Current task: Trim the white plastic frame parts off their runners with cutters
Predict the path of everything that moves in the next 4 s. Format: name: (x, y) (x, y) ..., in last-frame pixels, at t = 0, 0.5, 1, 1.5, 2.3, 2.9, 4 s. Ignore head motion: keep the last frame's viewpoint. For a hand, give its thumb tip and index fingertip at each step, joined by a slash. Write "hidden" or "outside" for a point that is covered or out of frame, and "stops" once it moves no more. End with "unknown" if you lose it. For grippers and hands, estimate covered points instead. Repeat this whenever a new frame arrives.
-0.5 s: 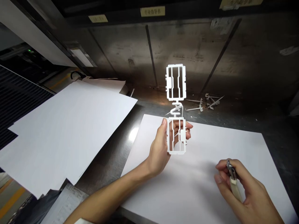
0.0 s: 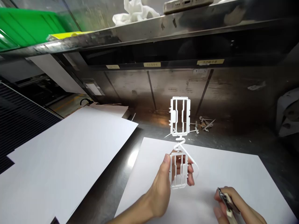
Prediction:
white plastic frame pair on runner: (180, 144) (189, 149) (190, 148) (190, 149) (199, 156) (213, 172) (216, 185)
cream-handled cutters: (242, 213) (245, 211) (252, 203) (248, 203) (241, 201) (234, 206) (232, 214)
left hand: (166, 150)/(191, 166) (197, 166)/(188, 164) (179, 148)/(191, 164) (179, 149)/(192, 166) (204, 175)/(197, 173) (209, 184)/(209, 193) (206, 192)/(211, 212)

